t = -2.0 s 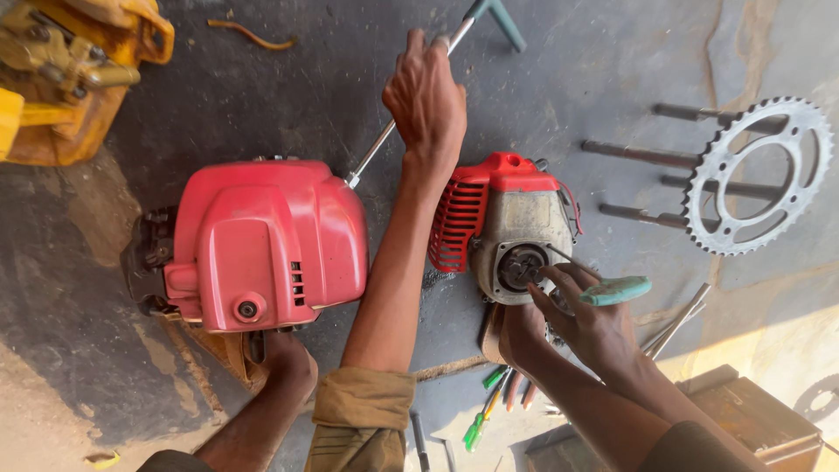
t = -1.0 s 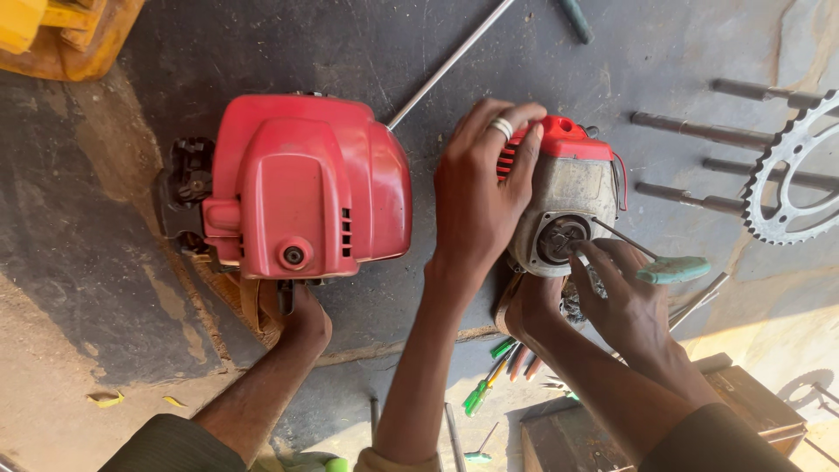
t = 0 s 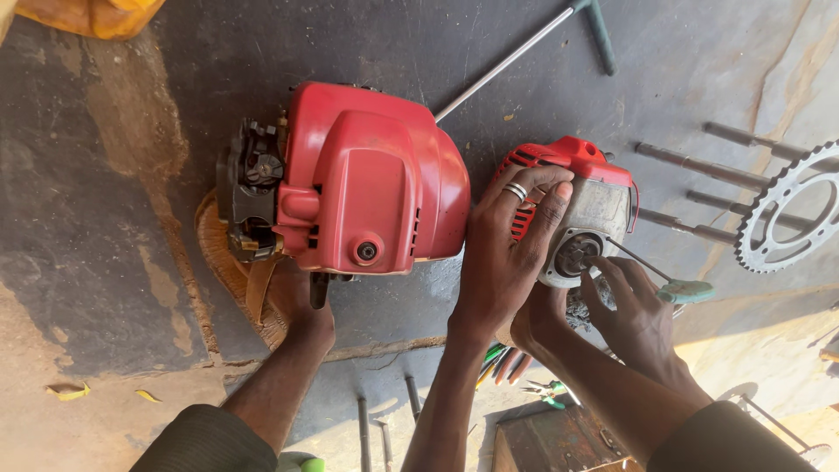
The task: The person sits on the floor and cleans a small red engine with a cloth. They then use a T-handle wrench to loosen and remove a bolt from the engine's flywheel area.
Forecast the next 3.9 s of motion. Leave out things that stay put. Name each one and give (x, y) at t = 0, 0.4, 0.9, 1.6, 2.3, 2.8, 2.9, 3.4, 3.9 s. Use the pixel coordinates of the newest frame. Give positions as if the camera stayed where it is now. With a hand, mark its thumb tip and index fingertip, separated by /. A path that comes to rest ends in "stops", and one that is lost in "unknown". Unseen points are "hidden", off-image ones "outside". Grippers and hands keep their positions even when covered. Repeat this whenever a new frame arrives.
left hand: (563, 186)/(566, 176) (566, 190)/(568, 176) (572, 279)/(574, 250) (574, 265)/(567, 242) (576, 266)/(573, 242) (571, 251)/(566, 233) (569, 251)/(565, 231) (562, 233)/(568, 214) (561, 230)/(553, 219)
right hand: (585, 276)/(592, 257) (586, 278)/(593, 258) (587, 282)/(593, 259) (584, 286)/(593, 260) (584, 295)/(593, 276) (539, 248)/(526, 249) (544, 248)/(529, 251) (540, 251)/(517, 255) (541, 251)/(524, 255)

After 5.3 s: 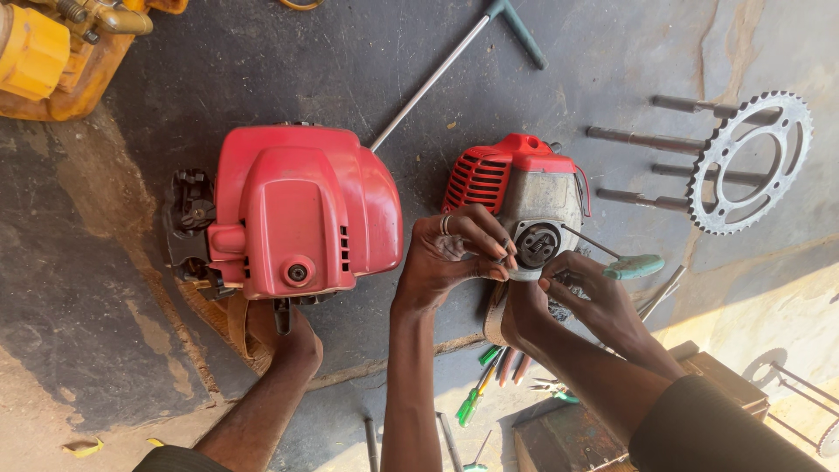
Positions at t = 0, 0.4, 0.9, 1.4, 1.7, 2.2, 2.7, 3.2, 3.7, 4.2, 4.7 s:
round dark metal engine disc: (537, 244) (537, 244) (537, 244) (537, 244) (537, 244) (531, 259) (535, 265) (534, 264) (532, 266) (570, 300) (598, 317)
left hand: (505, 278)/(496, 254) (506, 267)/(497, 226) (511, 269)/(505, 244) (490, 258)/(484, 244) (483, 250)/(482, 238) (482, 233)/(476, 226) (500, 237)/(494, 230) (507, 235)/(501, 226) (508, 241)/(506, 230) (509, 238)/(479, 257) (528, 266)/(531, 239)
right hand: (545, 286)/(544, 277) (550, 279)/(541, 271) (547, 282)/(540, 273) (543, 283)/(530, 266) (556, 285)/(539, 270) (522, 287)/(551, 228) (520, 292)/(551, 230) (527, 292)/(551, 239) (526, 292)/(552, 242) (577, 327)/(569, 284) (617, 327)/(592, 287)

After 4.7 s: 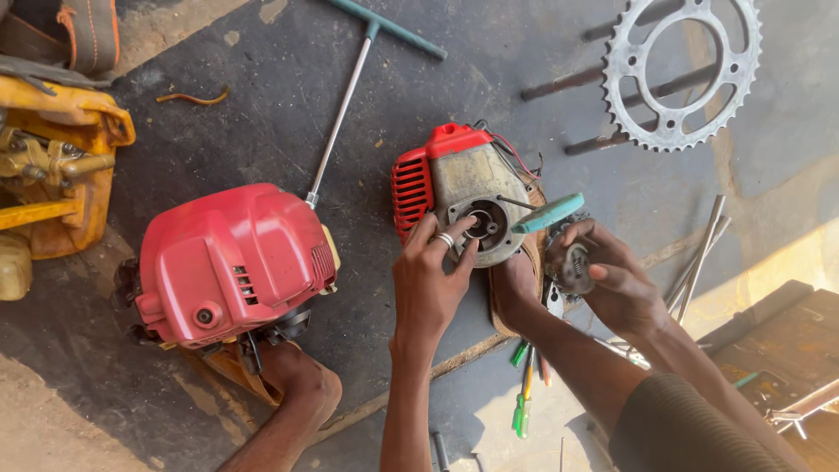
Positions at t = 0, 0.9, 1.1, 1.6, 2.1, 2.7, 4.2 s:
round dark metal engine disc: (573, 267) (551, 253) (518, 249) (490, 237) (476, 227) stops
left hand: (475, 240)/(468, 213) (478, 237)/(464, 219) (498, 259)/(484, 254) (475, 244)/(468, 241) (458, 229)/(449, 227) (459, 235)/(452, 232) (462, 253)/(455, 207)
right hand: (592, 271)/(567, 238) (554, 246)/(541, 234) (525, 241)/(517, 224) (492, 274)/(496, 218) (475, 257)/(489, 205) stops

